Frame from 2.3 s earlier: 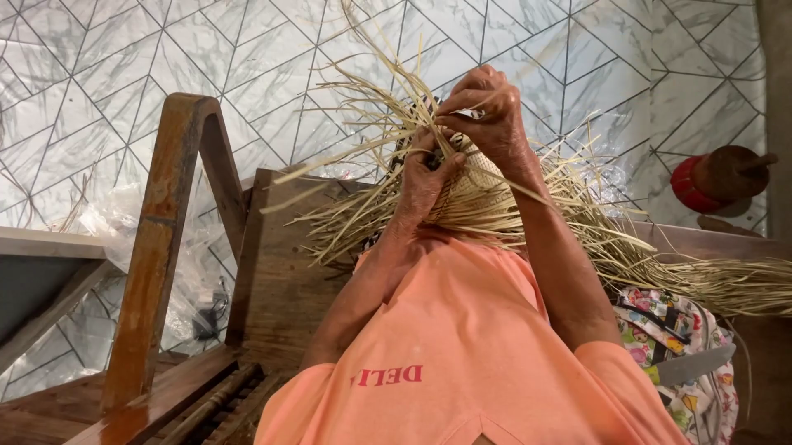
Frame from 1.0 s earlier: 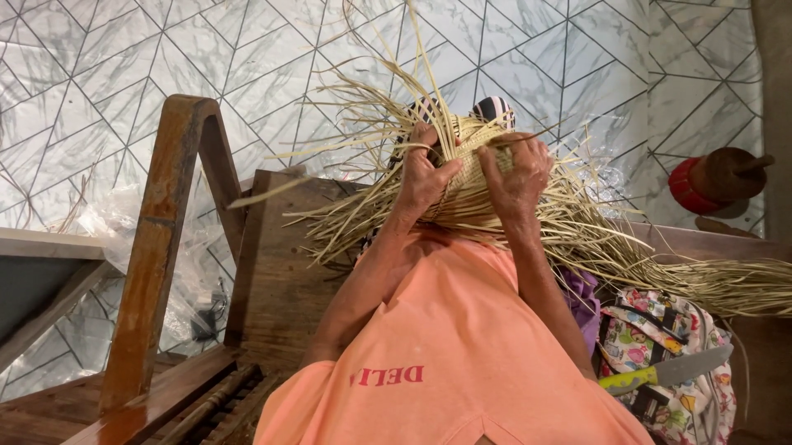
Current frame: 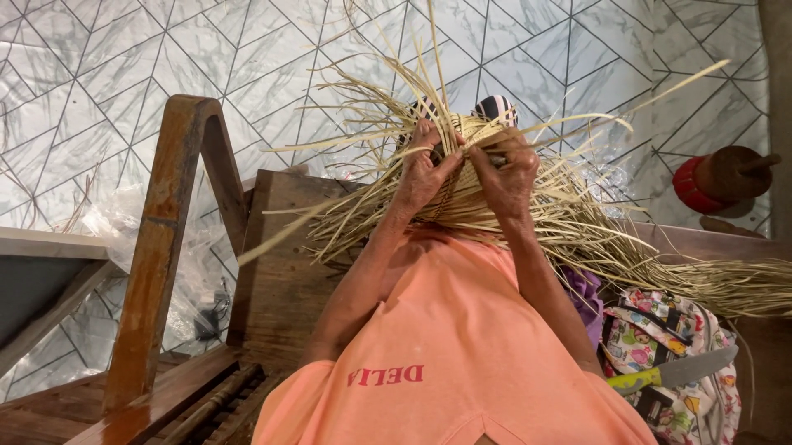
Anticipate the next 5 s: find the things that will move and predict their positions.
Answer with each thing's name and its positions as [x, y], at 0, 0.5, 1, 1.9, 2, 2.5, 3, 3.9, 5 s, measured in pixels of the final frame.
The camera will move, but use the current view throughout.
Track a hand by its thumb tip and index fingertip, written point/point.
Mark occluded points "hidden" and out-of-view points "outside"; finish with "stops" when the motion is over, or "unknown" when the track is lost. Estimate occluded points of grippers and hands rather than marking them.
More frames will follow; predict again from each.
left hand: [463, 148]/[462, 142] [456, 140]/[463, 154] [466, 147]/[457, 140] [450, 149]/[442, 143] [457, 174]/[437, 138] [453, 149]/[439, 128] [467, 144]/[460, 125] [458, 133]/[462, 130] [468, 142]/[457, 134]
right hand: [475, 149]/[478, 146] [472, 137]/[474, 134] [436, 117]/[442, 111] [469, 142]/[480, 142] [470, 142]/[480, 143] [470, 145]/[481, 147] [483, 140]/[481, 136] [480, 138]/[488, 149] [446, 96]/[452, 97]

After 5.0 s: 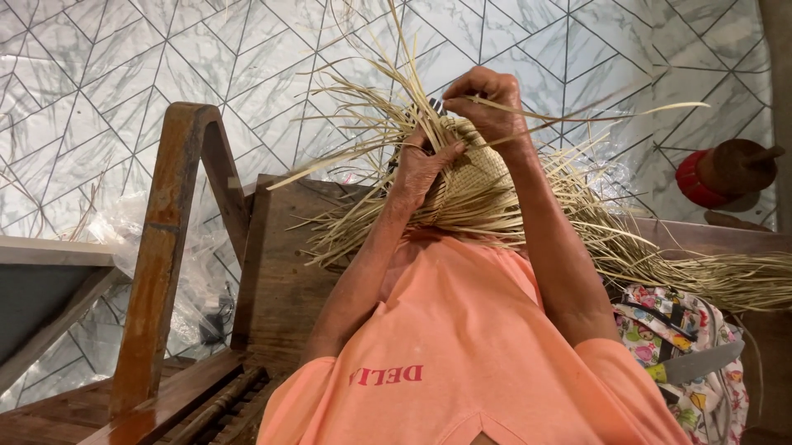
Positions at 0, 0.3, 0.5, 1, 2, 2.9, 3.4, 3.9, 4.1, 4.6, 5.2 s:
left hand: [464, 144]/[453, 137] [459, 140]/[449, 130] [457, 134]/[446, 128] [454, 134]/[440, 120] [459, 143]/[454, 135] [486, 144]/[465, 153] [460, 156]/[459, 146] [457, 149]/[454, 142] [454, 144]/[454, 138] [455, 137]/[454, 133] [455, 127]/[466, 142]
right hand: [442, 99]/[447, 100] [433, 100]/[440, 101] [469, 133]/[468, 124] [473, 142]/[483, 142] [510, 92]/[492, 86] [485, 132]/[498, 149] [475, 140]/[485, 141] [464, 139]/[478, 147] [471, 141]/[478, 154] [470, 138]/[475, 143] [475, 136]/[481, 129]

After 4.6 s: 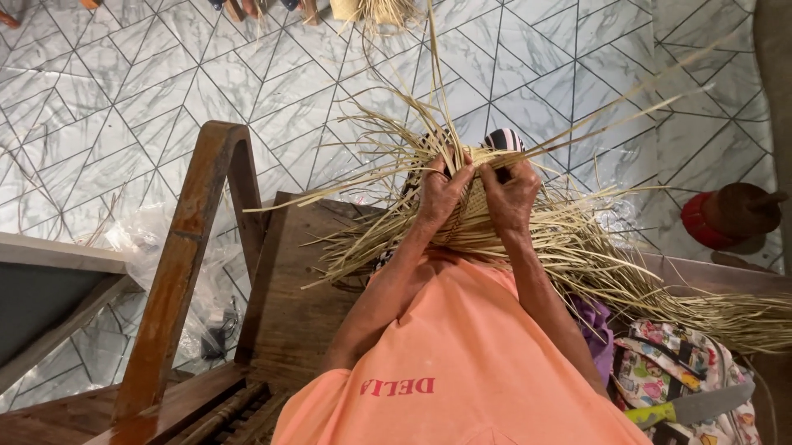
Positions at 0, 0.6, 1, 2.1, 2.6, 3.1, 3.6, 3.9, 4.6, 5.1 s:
left hand: [471, 165]/[470, 161] [471, 156]/[481, 170] [482, 163]/[477, 157] [470, 160]/[453, 147] [477, 171]/[473, 158] [480, 172]/[472, 161] [475, 161]/[472, 156] [480, 167]/[466, 151] [484, 157]/[472, 144] [476, 151]/[439, 136]
right hand: [485, 166]/[489, 171] [490, 164]/[495, 158] [463, 141]/[468, 132] [493, 164]/[501, 161] [506, 154]/[506, 176] [477, 178]/[486, 170] [489, 167]/[493, 165] [487, 165]/[493, 162] [463, 138]/[468, 127] [487, 161]/[486, 152]

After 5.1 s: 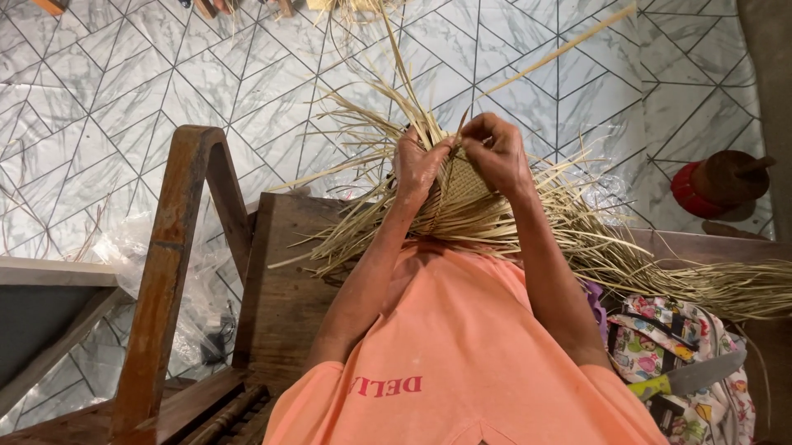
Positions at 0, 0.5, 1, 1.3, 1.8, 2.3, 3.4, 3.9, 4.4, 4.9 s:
left hand: [452, 135]/[415, 122] [447, 129]/[429, 148] [449, 175]/[425, 151] [451, 160]/[424, 140] [451, 159]/[416, 127] [443, 191]/[437, 160] [455, 193]/[432, 144] stops
right hand: [464, 144]/[463, 135] [461, 143]/[467, 140] [460, 143]/[467, 143] [460, 144]/[466, 140] [471, 138]/[477, 137] [498, 162]/[501, 166] [498, 161]/[506, 165] [498, 159]/[507, 154] [507, 161]/[509, 137] [509, 162]/[511, 140]

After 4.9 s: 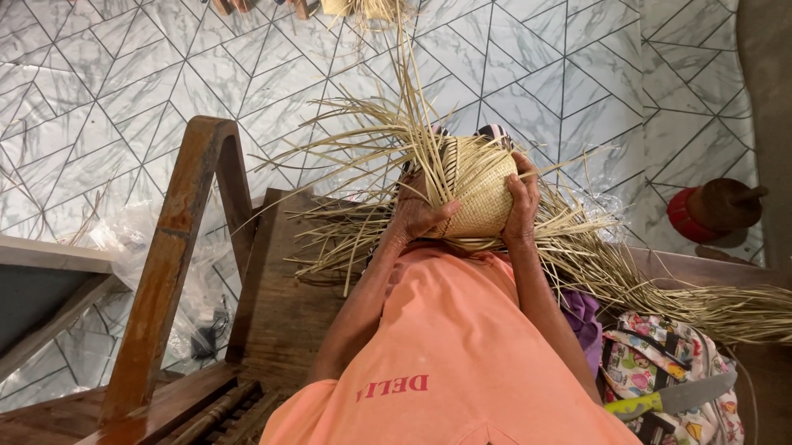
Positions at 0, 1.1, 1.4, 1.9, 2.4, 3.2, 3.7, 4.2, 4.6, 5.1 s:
left hand: [466, 202]/[446, 154] [465, 205]/[445, 157] [465, 211]/[447, 167] [462, 206]/[447, 169] [460, 214]/[441, 165] [466, 208]/[446, 164] [463, 202]/[444, 164] [473, 225]/[456, 192] [466, 200]/[440, 153] [458, 194]/[427, 151]
right hand: [514, 176]/[517, 155] [536, 182]/[520, 171] [538, 156]/[526, 157] [562, 110]/[562, 83] [516, 179]/[505, 186] [454, 207]/[460, 200] [446, 212]/[454, 201] [472, 208]/[473, 184] [455, 197]/[460, 191] [459, 172]/[467, 178]

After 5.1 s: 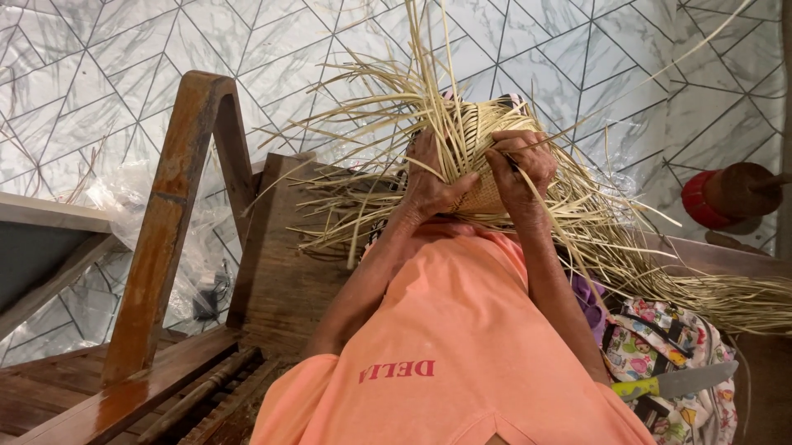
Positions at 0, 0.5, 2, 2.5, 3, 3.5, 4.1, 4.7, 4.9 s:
left hand: [479, 171]/[447, 121] [407, 106]/[418, 114] [493, 155]/[476, 145] [395, 111]/[359, 115] [315, 59]/[283, 60] [490, 174]/[497, 168] [475, 181]/[469, 173] [480, 176]/[474, 177] [480, 178]/[473, 180]
right hand: [485, 147]/[492, 154] [482, 144]/[493, 151] [485, 146]/[497, 154] [490, 146]/[499, 159] [490, 148]/[497, 159] [492, 155]/[498, 160] [484, 152]/[496, 158] [482, 184]/[489, 177] [483, 177]/[486, 175]

